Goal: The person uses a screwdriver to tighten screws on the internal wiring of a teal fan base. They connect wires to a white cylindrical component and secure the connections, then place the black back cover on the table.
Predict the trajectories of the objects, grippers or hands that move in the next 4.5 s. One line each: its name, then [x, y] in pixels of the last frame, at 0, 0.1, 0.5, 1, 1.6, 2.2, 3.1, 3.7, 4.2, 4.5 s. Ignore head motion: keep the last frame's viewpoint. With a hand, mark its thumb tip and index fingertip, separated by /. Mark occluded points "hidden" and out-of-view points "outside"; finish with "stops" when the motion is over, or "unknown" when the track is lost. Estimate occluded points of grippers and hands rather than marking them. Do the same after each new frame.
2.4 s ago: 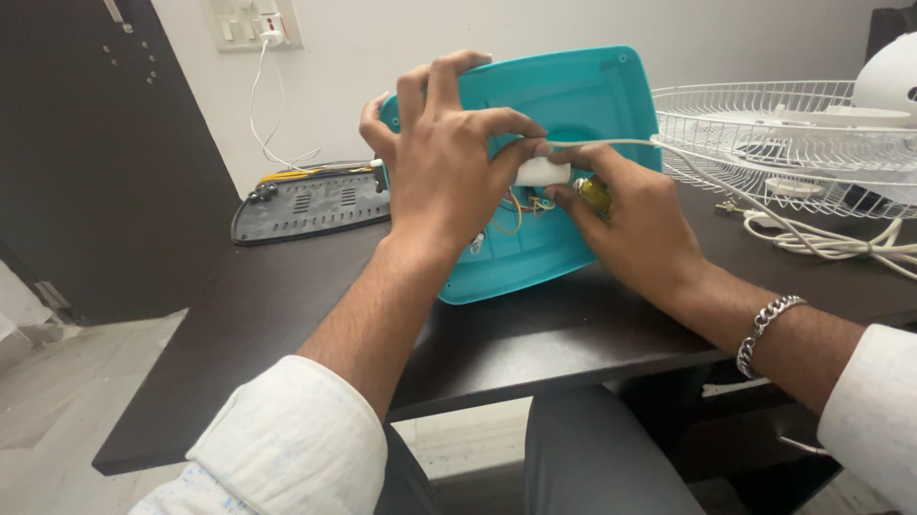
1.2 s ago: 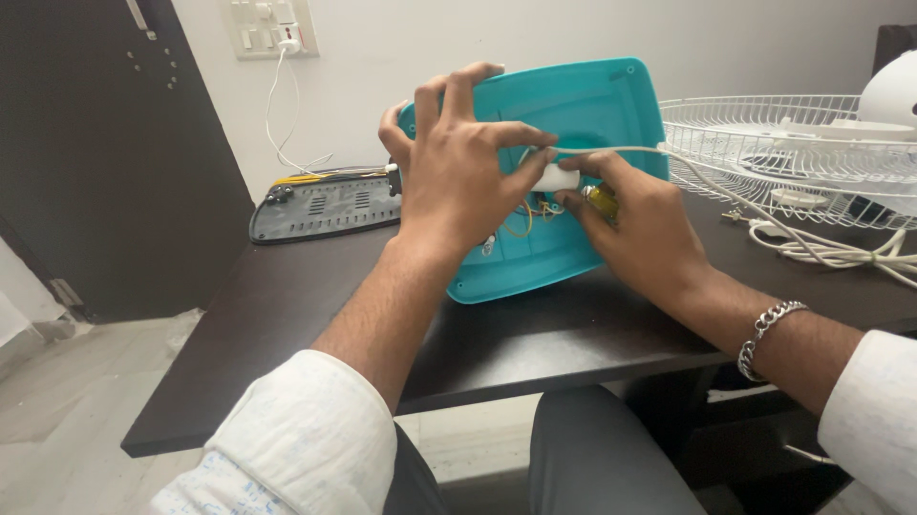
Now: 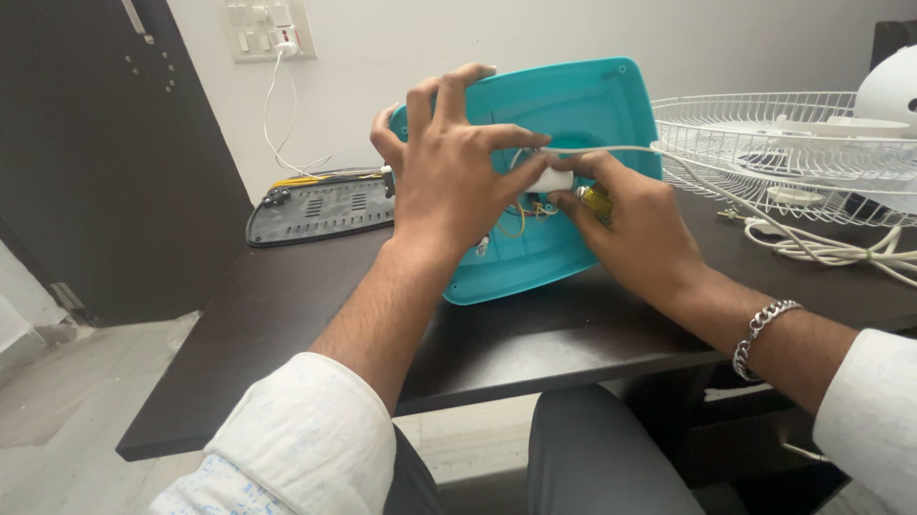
yellow-handled screwdriver: [598, 203] [598, 204] [596, 203] [595, 202] [597, 202] [592, 202] [599, 197] [700, 151] [628, 171] [613, 175]
right hand: [552, 200]/[558, 159] [554, 199]/[561, 161] [552, 200]/[562, 162] [553, 198]/[559, 160] [554, 199]/[564, 161] [551, 199]/[561, 161] [555, 197]/[577, 158] [717, 110]/[675, 142] [598, 178]/[610, 150] [589, 202]/[580, 167]

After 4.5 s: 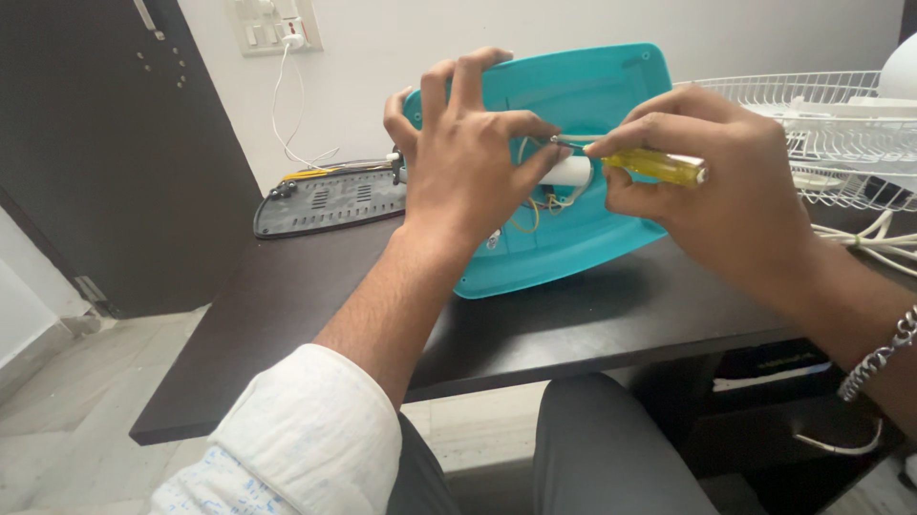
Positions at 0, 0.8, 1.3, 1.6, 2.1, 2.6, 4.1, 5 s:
yellow-handled screwdriver: [633, 159] [613, 167] [586, 135] [590, 134] [597, 133] [582, 143] [597, 151] [586, 146]
right hand: [607, 188]/[598, 151] [585, 178]/[597, 149] [561, 172]/[561, 97] [596, 187]/[564, 166] [601, 167]/[590, 151] [595, 185]/[600, 157] [596, 178]/[596, 128] [605, 163]/[600, 137]

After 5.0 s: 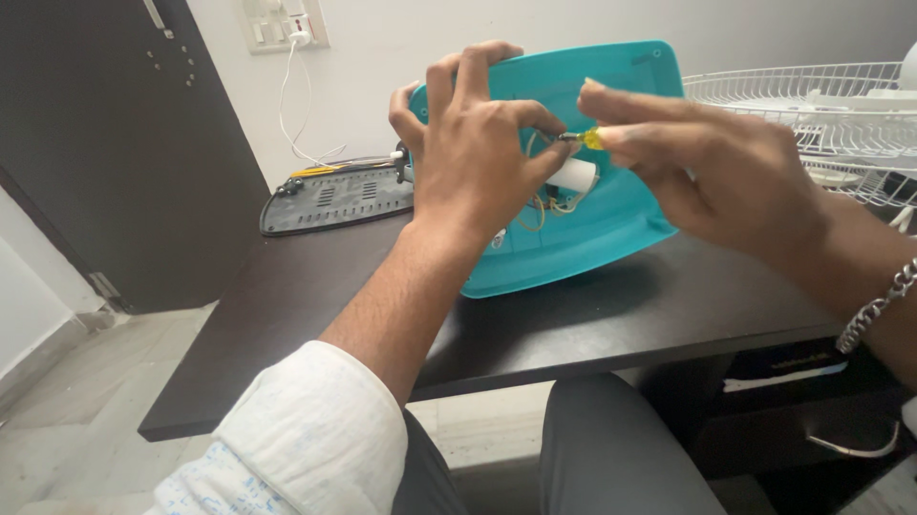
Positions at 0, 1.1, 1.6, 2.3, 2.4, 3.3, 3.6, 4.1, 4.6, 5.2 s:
yellow-handled screwdriver: [593, 139] [580, 144] [577, 145] [592, 140] [591, 141] [575, 141] [592, 146] [582, 141] [578, 154] [573, 153]
right hand: [612, 157]/[607, 130] [611, 161]/[594, 142] [592, 178]/[578, 137] [613, 155]/[595, 118] [612, 153]/[602, 129] [565, 189]/[567, 163] [627, 160]/[598, 118] [585, 179]/[582, 155] [579, 194]/[584, 162] [606, 176]/[593, 162]

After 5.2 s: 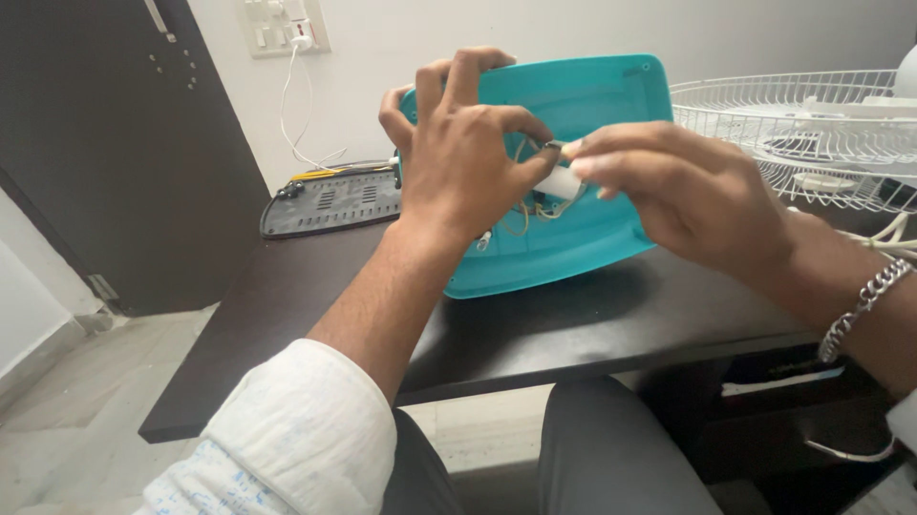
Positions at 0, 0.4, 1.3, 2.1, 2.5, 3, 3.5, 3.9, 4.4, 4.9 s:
yellow-handled screwdriver: [569, 154] [568, 169] [586, 144] [588, 164] [574, 171] [579, 178] [601, 138] [604, 156] [586, 164] [586, 160]
right hand: [601, 176]/[588, 163] [567, 210]/[570, 199] [582, 168]/[595, 128] [609, 163]/[573, 135] [574, 184]/[577, 158] [579, 194]/[575, 177] [589, 180]/[590, 161] [586, 185]/[591, 137] [558, 190]/[549, 144] [570, 188]/[569, 147]

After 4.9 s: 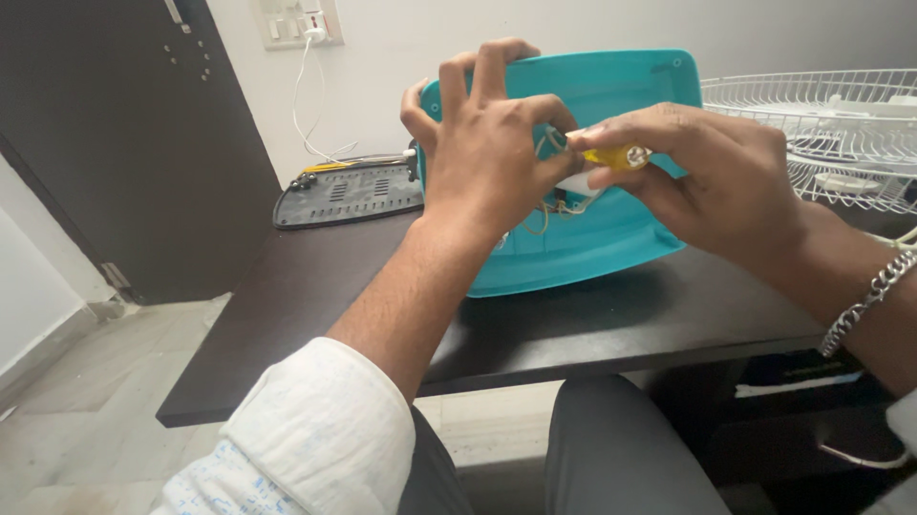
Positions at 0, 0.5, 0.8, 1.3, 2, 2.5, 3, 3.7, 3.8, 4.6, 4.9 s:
yellow-handled screwdriver: [610, 156] [608, 157] [608, 155] [601, 155] [601, 134] [589, 146] [632, 127] [840, 105] [871, 82] [872, 189] [819, 220]
left hand: [578, 160]/[560, 143] [578, 159]/[558, 146] [577, 157]/[557, 147] [578, 164]/[555, 147] [583, 166]/[561, 145] [584, 165]/[558, 152] [589, 179]/[559, 147] [584, 199]/[556, 147] [600, 181]/[557, 147] [553, 124]/[532, 69] [471, 89]/[428, 58]
right hand: [593, 185]/[594, 142] [594, 179]/[599, 139] [582, 176]/[582, 135] [602, 177]/[616, 144] [636, 119]/[618, 112] [607, 154]/[606, 135] [631, 149]/[658, 95] outside/[874, 22] outside/[880, 48] outside/[881, 144] [847, 155]/[812, 149]

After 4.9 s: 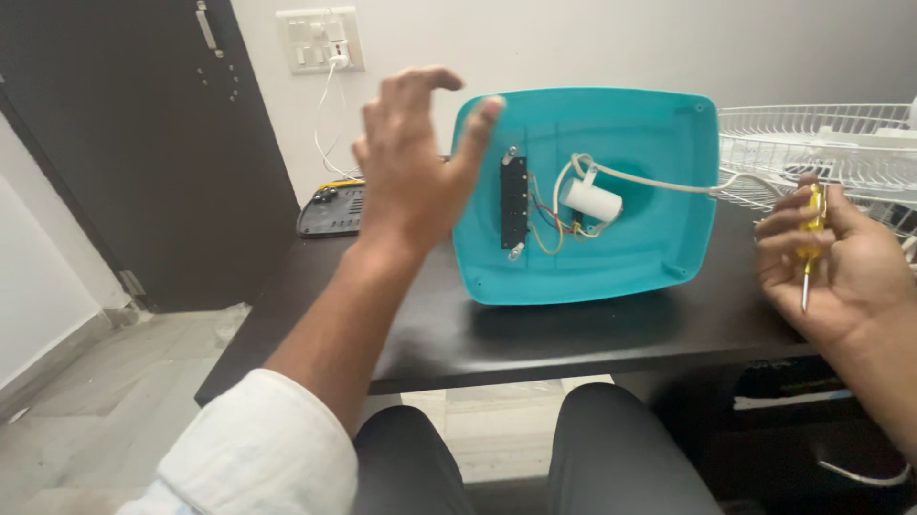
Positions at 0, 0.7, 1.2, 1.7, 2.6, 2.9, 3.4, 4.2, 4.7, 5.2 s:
yellow-handled screwdriver: [812, 243] [804, 267] [808, 280] [785, 259] [485, 254] [346, 250] [329, 263] [344, 254] [391, 258] [435, 253]
black vented back cover: [337, 210] [375, 211] [336, 238] [328, 272] [340, 277] [332, 277] [345, 285] stops
black rubber foot with screw: hidden hidden hidden hidden hidden hidden hidden [322, 295] [318, 249] [377, 200]
black rubber foot with screw: hidden hidden hidden hidden hidden hidden hidden [299, 294] [306, 282] [342, 228]
left hand: [490, 114]/[452, 85] [369, 246]/[379, 234] [364, 267]/[376, 264] [403, 280]/[403, 272] [258, 289]/[266, 274] [268, 290]/[269, 287] [298, 301]/[288, 292] [292, 295]/[294, 293] [299, 284]/[306, 279] [333, 230]/[348, 228]
right hand: [838, 184]/[805, 177] [820, 175]/[803, 183] [818, 201]/[806, 187] [743, 189]/[756, 225] [434, 283]/[430, 280] [299, 283]/[318, 276] [298, 303]/[358, 297] [319, 297]/[323, 301] [321, 241]/[326, 266] [389, 196]/[376, 223]

